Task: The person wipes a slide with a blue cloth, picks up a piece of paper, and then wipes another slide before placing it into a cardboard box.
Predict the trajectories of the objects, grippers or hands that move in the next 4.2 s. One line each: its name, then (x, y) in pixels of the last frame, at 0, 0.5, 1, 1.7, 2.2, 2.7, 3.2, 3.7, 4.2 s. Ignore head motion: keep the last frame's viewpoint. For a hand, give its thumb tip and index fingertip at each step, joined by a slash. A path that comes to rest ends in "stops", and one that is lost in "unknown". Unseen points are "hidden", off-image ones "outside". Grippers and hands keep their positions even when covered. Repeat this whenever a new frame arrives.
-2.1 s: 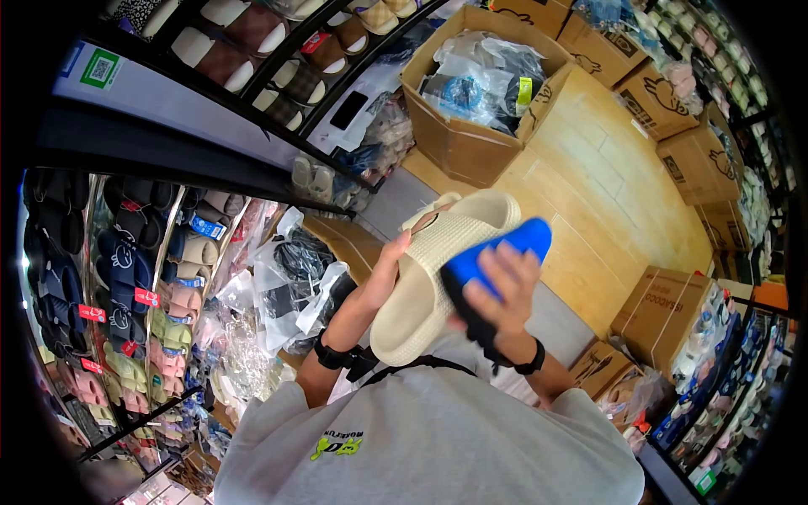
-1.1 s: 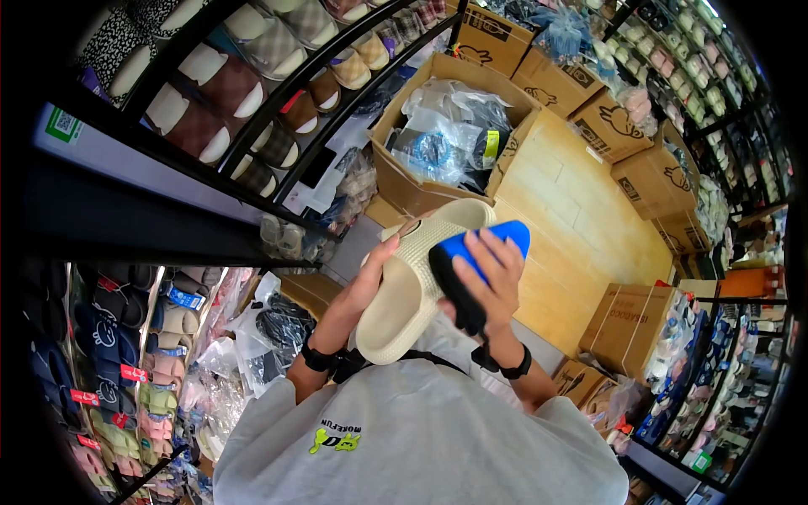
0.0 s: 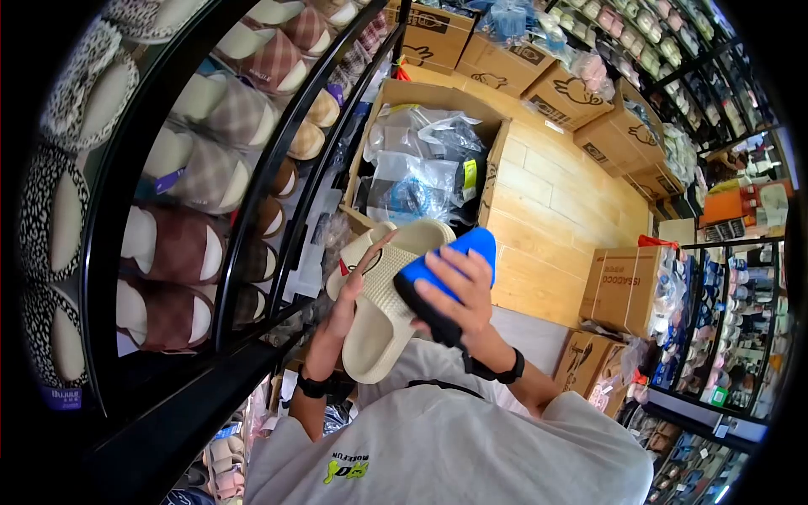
cream slide with rabbit print: (416, 272) (418, 197) (436, 167) (421, 196) (423, 204) stops
cream rabbit slide with red tag: hidden hidden (401, 147) (382, 176) stops
blue and black cloth mitt: (444, 279) (456, 247) (476, 219) (463, 198) (435, 176) stops
right hand: (408, 315)/(414, 278) (449, 277)/(436, 262) (465, 237)/(459, 202) (454, 202)/(441, 179) (423, 206)/(422, 168) (473, 306)/(477, 296) (477, 378)/(474, 378) (495, 391)/(492, 390) (517, 410)/(512, 400)

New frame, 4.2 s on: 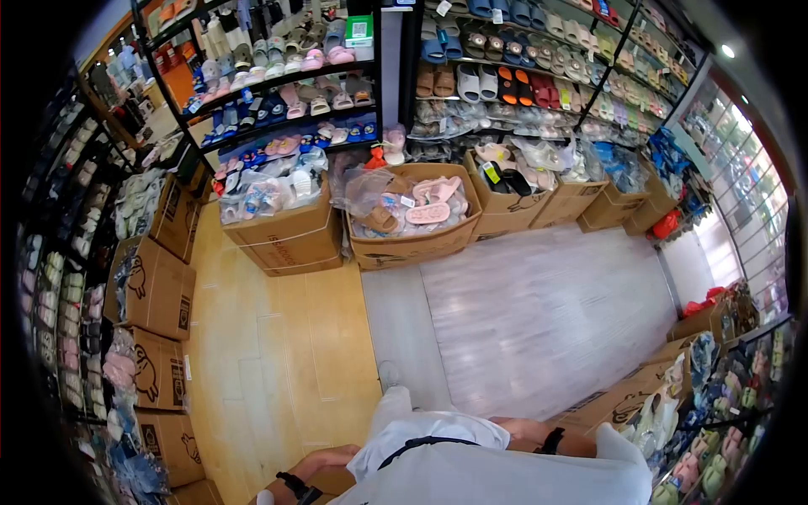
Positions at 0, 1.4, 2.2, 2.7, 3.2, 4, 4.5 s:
white paper tissue: hidden hidden (368, 363) (361, 448) outside outside outside
right hand: (481, 435)/(472, 435) (464, 408)/(463, 411) (374, 357)/(365, 353) (365, 437)/(363, 437) (371, 496)/(360, 503) outside outside

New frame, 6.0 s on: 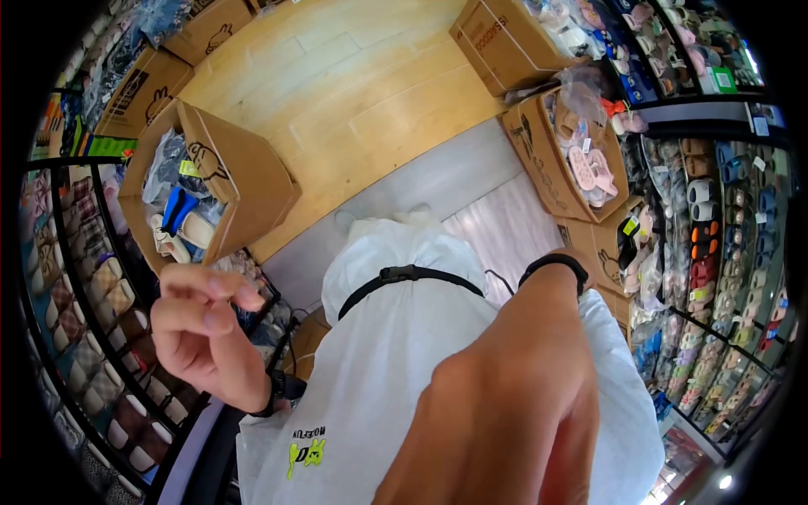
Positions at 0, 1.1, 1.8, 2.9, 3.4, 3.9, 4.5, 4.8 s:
white paper tissue: hidden hidden hidden (489, 475) (210, 266) (205, 260) hidden hidden
left hand: (218, 303)/(213, 317) (262, 235)/(262, 227) (273, 235)/(273, 227) (264, 238)/(263, 227) (202, 248)/(229, 222) (194, 253)/(202, 223) (295, 298)/(296, 295) (302, 327)/(303, 319)
right hand: outside outside outside (436, 303)/(352, 360) (210, 240)/(200, 263) (212, 262)/(200, 246) (232, 254)/(222, 243) (201, 231)/(191, 227)

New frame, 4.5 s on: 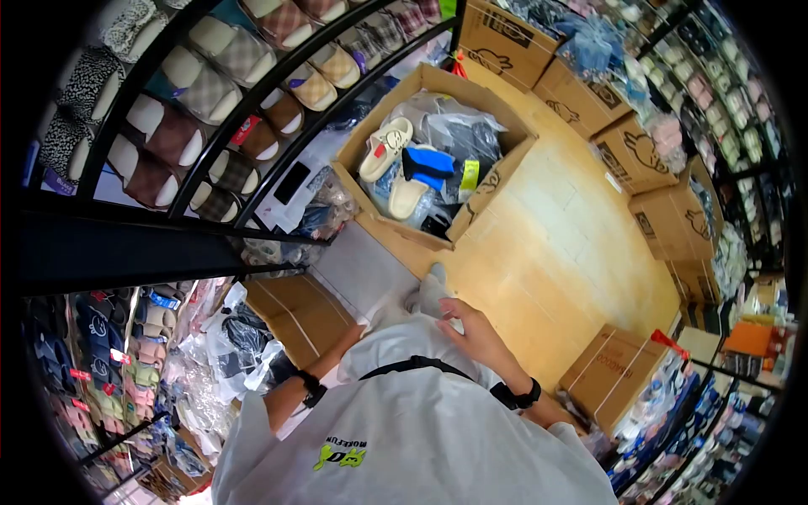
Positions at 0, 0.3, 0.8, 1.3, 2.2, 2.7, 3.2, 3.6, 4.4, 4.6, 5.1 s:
blue and black cloth mitt: (428, 167) (428, 167) (428, 167) (428, 167) (427, 164) (432, 153) (498, 254) (487, 293) (465, 294) (460, 296) (450, 270)
left hand: (373, 333)/(375, 330) (357, 358)/(362, 353) (358, 335)/(367, 322) (332, 286)/(343, 279) (309, 288)/(319, 291) (296, 267)/(291, 273) (304, 196)/(286, 190) (299, 193)/(288, 191) (303, 189)/(286, 182) (300, 198)/(283, 188) (334, 243)/(332, 229)
right hand: (439, 321)/(442, 299) (448, 267)/(447, 246) (411, 218)/(408, 200) (398, 180)/(403, 164) (413, 181)/(413, 142) (426, 151)/(432, 141) (504, 233)/(498, 238) (494, 270)/(492, 278) (466, 271)/(467, 282) (462, 274)/(461, 282) (456, 248)/(452, 251)

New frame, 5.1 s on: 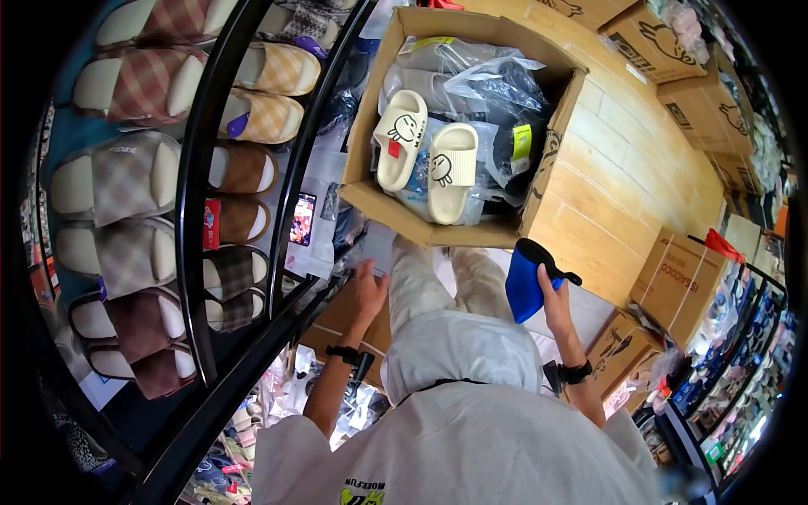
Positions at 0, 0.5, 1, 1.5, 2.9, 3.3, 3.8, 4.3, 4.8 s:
cream slide with rabbit print: (451, 172) (451, 172) (451, 172) (451, 172) (449, 169) (448, 162) (503, 235) (513, 259) (533, 264)
cream rabbit slide with red tag: (400, 140) (400, 140) (400, 140) (400, 140) (400, 140) (399, 140) (433, 202) (474, 184) (498, 213)
blue and black cloth mitt: (533, 279) (533, 270) (537, 277) (537, 273) (574, 275) (579, 272) (586, 266) (581, 311) (561, 337)
left hand: (383, 272)/(373, 256) (402, 251)/(402, 238) (417, 246)/(415, 231) (426, 263)/(424, 241) (446, 176)/(425, 173) (436, 171)/(426, 154) (454, 252)/(453, 199) (468, 282)/(471, 231) (483, 290)/(489, 240)
right hand: (540, 262)/(531, 259) (540, 252)/(531, 247) (544, 256)/(536, 250) (545, 253)/(537, 248) (586, 259)/(578, 248) (591, 255)/(580, 248) (558, 257)/(589, 213) (526, 309)/(534, 299) (517, 333)/(509, 329)

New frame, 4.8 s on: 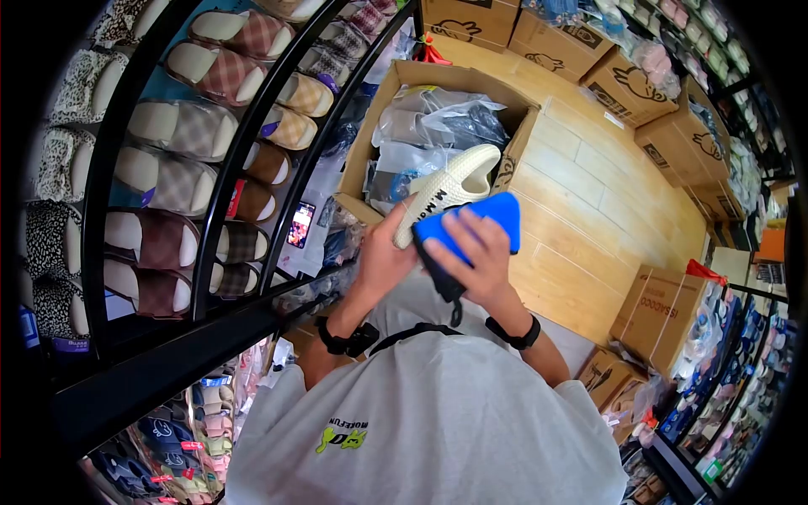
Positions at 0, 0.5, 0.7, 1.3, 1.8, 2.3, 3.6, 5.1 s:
cream slide with rabbit print: (444, 193) (438, 214) (405, 235) (327, 317) (288, 354) (282, 380) (269, 394) (335, 503)
cream rabbit slide with red tag: (436, 184) (411, 201) (394, 212) (303, 299) (282, 349) (279, 384) (266, 407) hidden
blue and black cloth mitt: (466, 237) (451, 259) (438, 252) (334, 324) (306, 386) (298, 412) (281, 445) outside
left hand: (420, 229)/(421, 188) (410, 250)/(413, 206) (391, 271)/(386, 225) (327, 342)/(306, 308) (308, 387)/(277, 366) (307, 410)/(279, 393) (290, 417)/(261, 400) outside/(339, 498)
right hand: (443, 254)/(429, 234) (430, 275)/(407, 260) (411, 272)/(401, 250) (333, 346)/(303, 337) (315, 402)/(293, 406) (313, 423)/(297, 433) (298, 454)/(284, 466) outside

